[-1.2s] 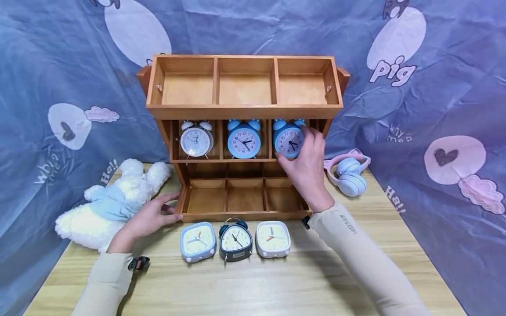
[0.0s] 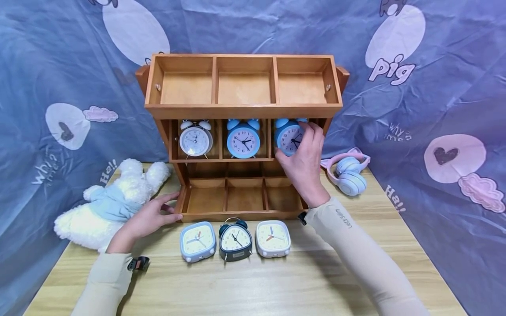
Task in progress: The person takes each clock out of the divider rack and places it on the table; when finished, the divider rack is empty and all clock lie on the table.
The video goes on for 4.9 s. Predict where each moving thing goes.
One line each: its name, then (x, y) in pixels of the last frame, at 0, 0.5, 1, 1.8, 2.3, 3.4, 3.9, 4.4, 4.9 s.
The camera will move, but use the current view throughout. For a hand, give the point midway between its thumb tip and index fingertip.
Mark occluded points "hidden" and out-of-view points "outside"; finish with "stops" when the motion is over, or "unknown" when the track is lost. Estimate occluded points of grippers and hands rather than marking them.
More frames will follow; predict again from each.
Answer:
blue twin-bell alarm clock: (293, 140) (296, 139) (299, 141) (304, 153) (306, 174) (315, 209) (314, 227) (313, 238) (309, 239)
right hand: (294, 135) (298, 134) (301, 134) (308, 148) (309, 173) (318, 208) (317, 225) (315, 237) (312, 238)

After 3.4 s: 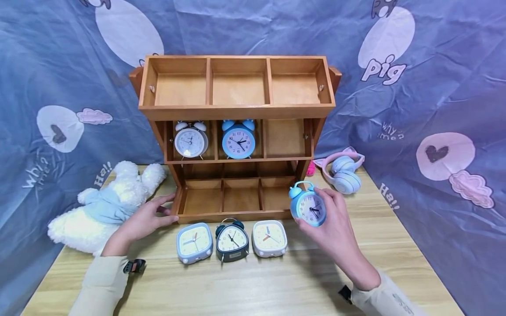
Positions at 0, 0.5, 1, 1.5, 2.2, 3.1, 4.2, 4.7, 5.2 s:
blue twin-bell alarm clock: (310, 208) (309, 225) (309, 236) (305, 237) (305, 236) (299, 241) stops
right hand: (313, 207) (313, 224) (310, 236) (307, 237) (306, 236) (301, 223) (266, 182) (254, 156) (244, 140)

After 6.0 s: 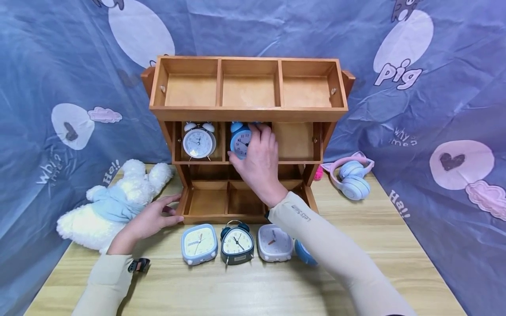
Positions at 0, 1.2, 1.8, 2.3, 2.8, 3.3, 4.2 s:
blue twin-bell alarm clock: (246, 144) (247, 144) (246, 144) (248, 146) (250, 147) (254, 151) (265, 165)
right hand: (243, 138) (243, 138) (244, 137) (244, 141) (247, 143) (251, 148) (264, 163)

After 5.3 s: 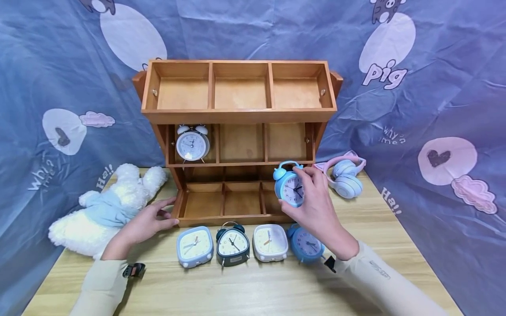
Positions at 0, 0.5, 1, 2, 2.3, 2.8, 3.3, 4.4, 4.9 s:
blue twin-bell alarm clock: (293, 189) (307, 199) (326, 198) (326, 204) stops
right hand: (293, 186) (308, 198) (329, 196) (331, 202) (330, 201) (331, 201) (331, 200) (307, 190) (280, 183)

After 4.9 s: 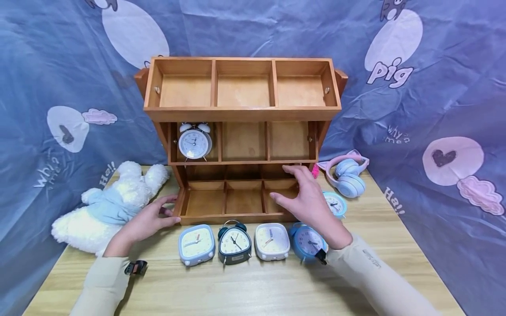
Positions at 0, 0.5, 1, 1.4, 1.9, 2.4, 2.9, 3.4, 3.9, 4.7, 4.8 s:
right hand: (283, 182) (251, 172) (227, 161) (209, 151) (195, 145) (191, 141) (192, 140) (193, 140) (191, 140) (192, 144) (193, 145)

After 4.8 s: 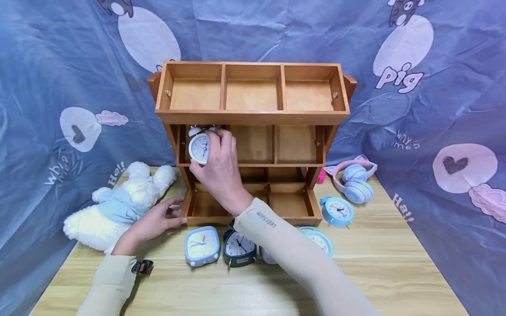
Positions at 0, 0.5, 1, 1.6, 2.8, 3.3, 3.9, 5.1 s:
white twin-bell alarm clock: (203, 147) (208, 149) (218, 154) (232, 162) (275, 178) (283, 183) (297, 196) (350, 230)
right hand: (201, 146) (207, 148) (216, 153) (231, 160) (276, 177) (284, 184) (299, 196) (353, 231)

